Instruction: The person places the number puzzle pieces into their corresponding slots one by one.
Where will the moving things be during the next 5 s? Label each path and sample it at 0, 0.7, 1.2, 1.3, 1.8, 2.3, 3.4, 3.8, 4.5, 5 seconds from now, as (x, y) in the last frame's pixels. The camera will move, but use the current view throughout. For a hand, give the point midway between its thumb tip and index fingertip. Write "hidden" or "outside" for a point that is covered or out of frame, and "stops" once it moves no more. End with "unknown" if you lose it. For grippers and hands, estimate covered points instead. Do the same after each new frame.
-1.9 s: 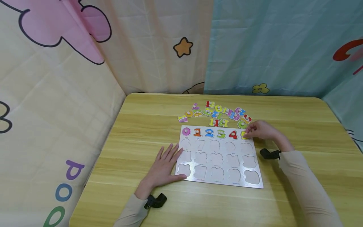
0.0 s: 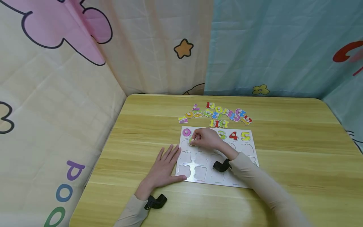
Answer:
green number 6 piece: (193, 143) (186, 145) stops
pink number 7 piece: (196, 107) (196, 107) (196, 107) (196, 107) (196, 107) (196, 107) (196, 108) (201, 107) (202, 133) (201, 145)
right hand: (192, 143) (184, 146) (184, 146) (184, 146) (184, 146) (184, 146) (194, 109) (199, 106) (204, 131) (201, 144)

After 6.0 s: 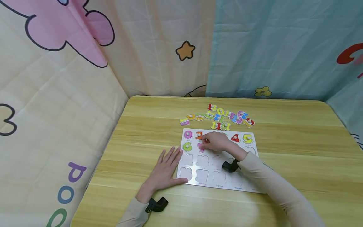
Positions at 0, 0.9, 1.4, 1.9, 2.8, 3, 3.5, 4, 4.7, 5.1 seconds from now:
yellow number 8 piece: (220, 112) (220, 112) (220, 112) (220, 112) (220, 121) (219, 133) (217, 148) stops
right hand: (202, 148) (202, 148) (210, 128) (220, 111) (220, 121) (219, 133) (217, 149) stops

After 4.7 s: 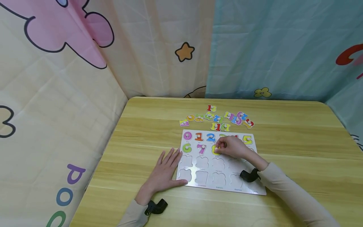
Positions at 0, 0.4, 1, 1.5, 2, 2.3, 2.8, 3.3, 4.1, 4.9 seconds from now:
orange number 9 piece: (190, 118) (190, 118) (190, 118) (189, 118) (190, 119) (205, 126) (230, 150) stops
right hand: (215, 151) (215, 151) (204, 136) (189, 119) (190, 118) (205, 129) (232, 152) (233, 153) (232, 153) (237, 121)

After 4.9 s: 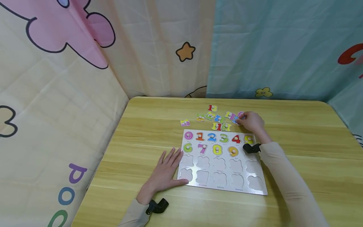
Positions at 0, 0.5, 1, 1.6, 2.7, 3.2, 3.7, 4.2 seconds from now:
blue and pink number 10 piece: (238, 120) (242, 125) (250, 149) (250, 152) stops
right hand: (238, 121) (244, 125) (251, 150) (250, 154) (236, 142) (209, 123) (195, 118) (214, 114)

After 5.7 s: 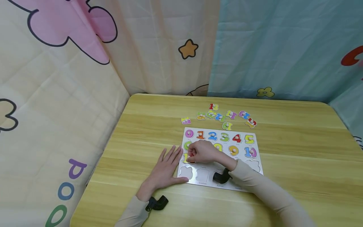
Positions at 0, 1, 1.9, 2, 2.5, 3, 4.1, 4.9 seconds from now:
green and blue number 12 piece: (221, 117) (221, 117) (221, 117) (221, 117) (220, 117) (223, 118) (203, 160) (203, 160)
right hand: (188, 160) (186, 161) (208, 129) (216, 121) (220, 118) (223, 120) (202, 161) (202, 162)

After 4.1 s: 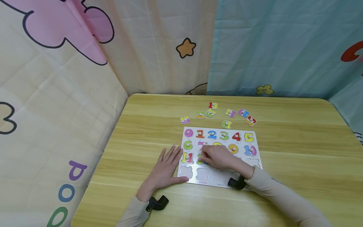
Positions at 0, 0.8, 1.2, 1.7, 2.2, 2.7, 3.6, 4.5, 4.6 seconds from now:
yellow and green number 13 piece: (210, 113) (210, 113) (210, 113) (210, 113) (209, 114) (212, 117) (221, 161) stops
right hand: (202, 161) (201, 161) (201, 153) (211, 115) (211, 114) (214, 116) (221, 162) (218, 162) (218, 162)

